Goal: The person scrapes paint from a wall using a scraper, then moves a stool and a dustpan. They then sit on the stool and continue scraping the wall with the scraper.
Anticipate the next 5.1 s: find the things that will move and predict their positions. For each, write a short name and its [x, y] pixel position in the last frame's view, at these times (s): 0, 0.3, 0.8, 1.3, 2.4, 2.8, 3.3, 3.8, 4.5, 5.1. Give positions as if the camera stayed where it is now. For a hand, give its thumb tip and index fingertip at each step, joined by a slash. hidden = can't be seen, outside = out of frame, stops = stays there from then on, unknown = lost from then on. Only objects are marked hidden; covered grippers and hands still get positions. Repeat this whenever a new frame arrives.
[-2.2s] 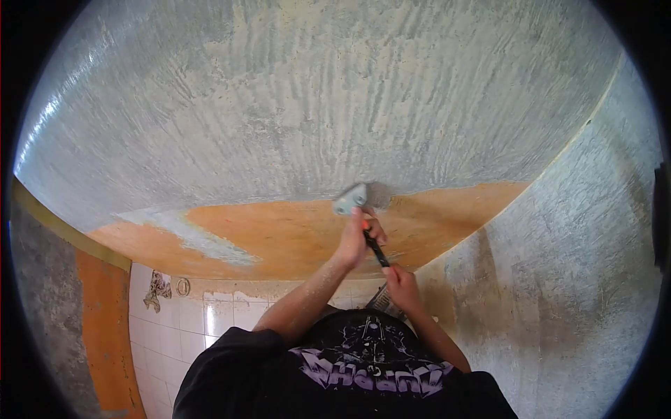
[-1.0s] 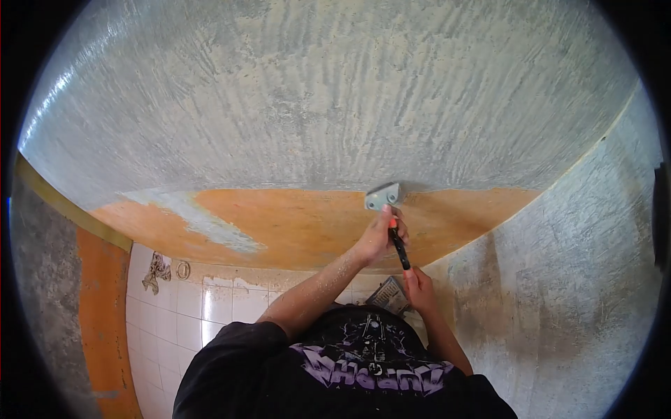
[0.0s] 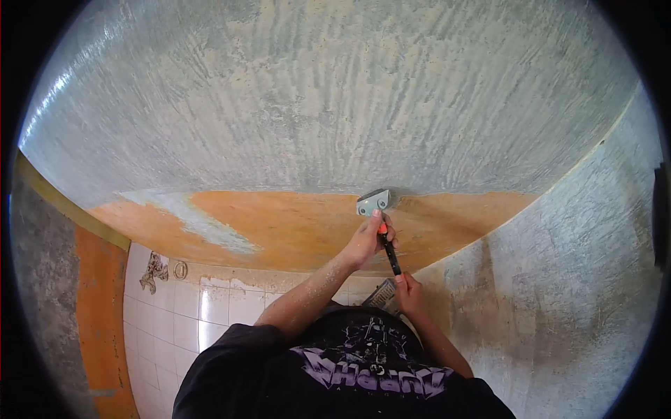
metal scraper with orange and black handle: [388, 245] [388, 244] [393, 246] [389, 245] [385, 248] [393, 248] [403, 246] [402, 245] [405, 243] [402, 239]
right hand: [399, 276]/[400, 287] [401, 275]/[402, 286] [405, 276]/[406, 286] [404, 276]/[406, 288] [401, 287]/[395, 289] [409, 286]/[404, 282] [420, 284]/[416, 280] [422, 281]/[418, 279] [426, 279]/[422, 277] [425, 272]/[422, 272]

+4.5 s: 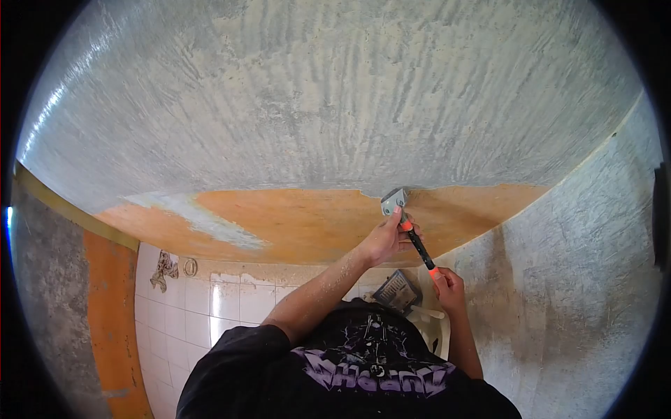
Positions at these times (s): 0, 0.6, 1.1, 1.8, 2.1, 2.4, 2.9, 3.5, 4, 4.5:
metal scraper with orange and black handle: [414, 238] [412, 234] [398, 232] [405, 237] [402, 235] [397, 236] [393, 236] [398, 236] [362, 231] [356, 238]
left hand: [394, 207]/[409, 226] [390, 200]/[408, 220] [374, 199]/[396, 215] [378, 202]/[400, 221] [374, 200]/[399, 218] [371, 200]/[396, 216] [363, 199]/[388, 214] [366, 198]/[393, 208] [326, 190]/[359, 195] [325, 197]/[351, 206]
right hand: [436, 274]/[432, 272] [436, 267]/[432, 267] [428, 268]/[425, 266] [425, 275]/[423, 274] [425, 274]/[422, 274] [421, 275]/[419, 278] [420, 271]/[420, 277] [423, 272]/[422, 281] [395, 265]/[402, 273] [382, 287]/[383, 276]

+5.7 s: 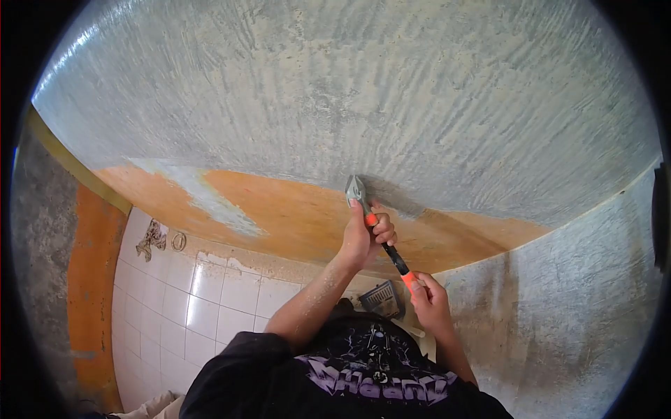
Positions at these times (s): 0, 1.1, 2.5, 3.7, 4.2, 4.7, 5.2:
metal scraper with orange and black handle: [385, 242] [395, 247] [399, 247] [361, 245] [356, 243] [364, 243] [362, 239]
left hand: [351, 199]/[379, 207] [367, 204]/[392, 215] [365, 204]/[394, 214] [329, 197]/[356, 214] [327, 195]/[352, 214] [337, 196]/[361, 218] [331, 194]/[358, 213]
right hand: [416, 284]/[412, 277] [422, 288]/[418, 282] [424, 287]/[420, 281] [378, 291]/[383, 281] [376, 291]/[379, 280] [385, 292]/[388, 283] [385, 288]/[389, 279]

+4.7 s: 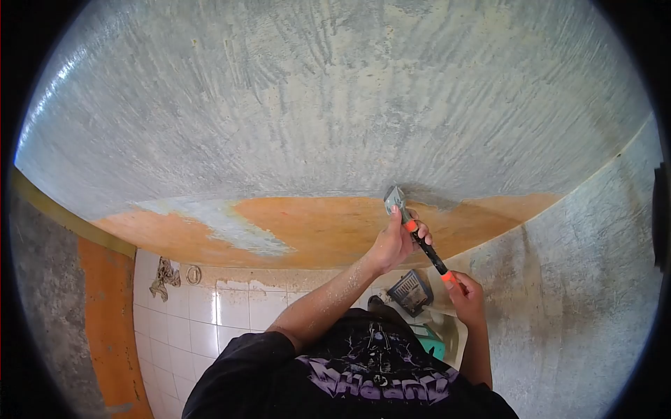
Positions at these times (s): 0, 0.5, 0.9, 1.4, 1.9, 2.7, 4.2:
metal scraper with orange and black handle: [423, 243] [420, 240] [419, 236] [414, 236] [418, 238] [406, 242] [402, 240]
left hand: [392, 204]/[417, 220] [387, 204]/[414, 217] [381, 203]/[410, 211] [373, 203]/[404, 211] [380, 203]/[409, 214] [365, 205]/[396, 216] [360, 202]/[392, 217]
right hand: [448, 282]/[446, 274] [447, 279]/[446, 270] [448, 271]/[447, 263] [446, 272]/[445, 263] [445, 273]/[444, 266] [434, 279]/[435, 271] [436, 276]/[437, 269]

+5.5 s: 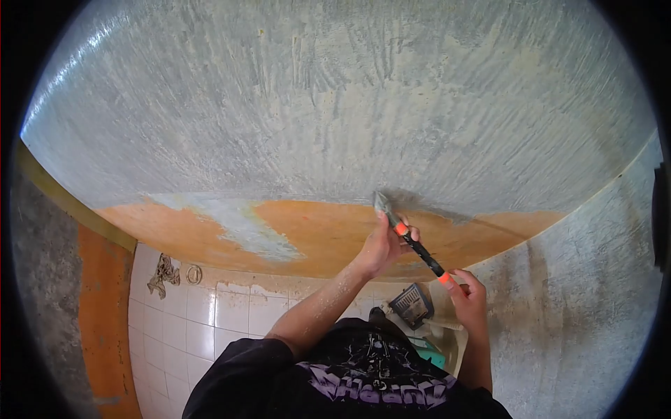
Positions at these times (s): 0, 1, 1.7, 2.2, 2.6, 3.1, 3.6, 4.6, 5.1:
metal scraper with orange and black handle: [416, 246] [401, 246] [421, 252] [418, 245] [405, 245] [395, 245] [378, 248] stops
left hand: [378, 212]/[407, 226] [356, 211]/[388, 224] [383, 213]/[412, 230] [378, 209]/[408, 225] [363, 211]/[392, 225] [347, 212]/[378, 224] [332, 213]/[363, 224] stops
right hand: [449, 285]/[452, 276] [435, 283]/[443, 270] [449, 288]/[456, 278] [449, 278]/[454, 270] [438, 280]/[444, 270] [428, 280]/[437, 271] [412, 281]/[423, 272] [409, 286]/[418, 279] [408, 284]/[418, 277]

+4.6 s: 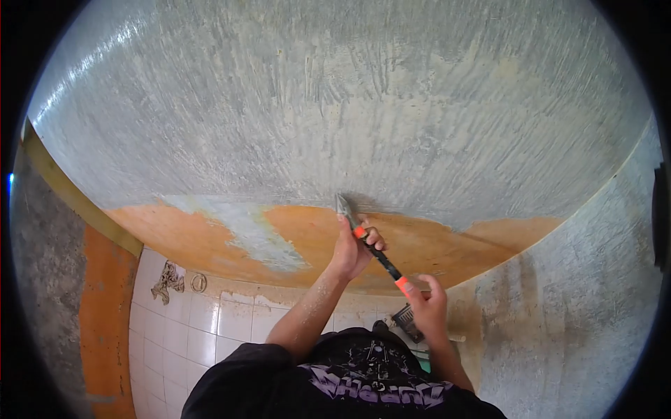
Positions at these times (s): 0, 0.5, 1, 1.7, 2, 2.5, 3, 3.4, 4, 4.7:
metal scraper with orange and black handle: [376, 253] [378, 253] [376, 254] [373, 256] [368, 254] stops
left hand: [341, 216]/[370, 225] [338, 216]/[366, 224] [341, 213]/[368, 223] [339, 216]/[364, 223] [334, 215]/[360, 221] [329, 215]/[352, 229] [335, 215]/[358, 230] [330, 215]/[355, 226] stops
right hand: [409, 286]/[418, 281] [407, 285]/[417, 279] [403, 299]/[407, 286] [400, 293]/[395, 287] [396, 292]/[392, 285] [387, 294]/[385, 288] [390, 295]/[389, 290] [390, 291]/[387, 286] [393, 290]/[390, 284] [396, 288]/[391, 281]

